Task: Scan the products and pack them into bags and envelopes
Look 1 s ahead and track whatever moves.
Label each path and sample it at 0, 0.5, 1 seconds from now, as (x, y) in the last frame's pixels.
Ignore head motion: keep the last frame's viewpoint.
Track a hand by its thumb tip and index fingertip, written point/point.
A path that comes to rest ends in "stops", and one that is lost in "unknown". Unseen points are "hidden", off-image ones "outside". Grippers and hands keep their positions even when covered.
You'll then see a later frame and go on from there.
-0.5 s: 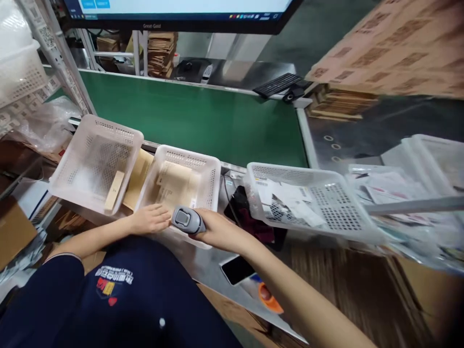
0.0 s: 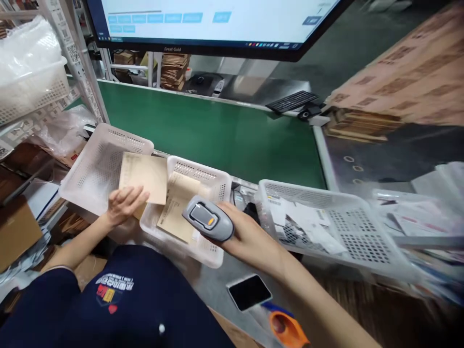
gray handheld barcode scanner: (207, 218) (221, 216) hidden
flat brown cardboard package: (144, 177) (184, 189) (195, 189)
left hand: (135, 200)/(144, 192) (170, 207)/(191, 214) (186, 207)/(196, 206)
right hand: (206, 231)/(205, 222) (217, 237)/(213, 215) unknown

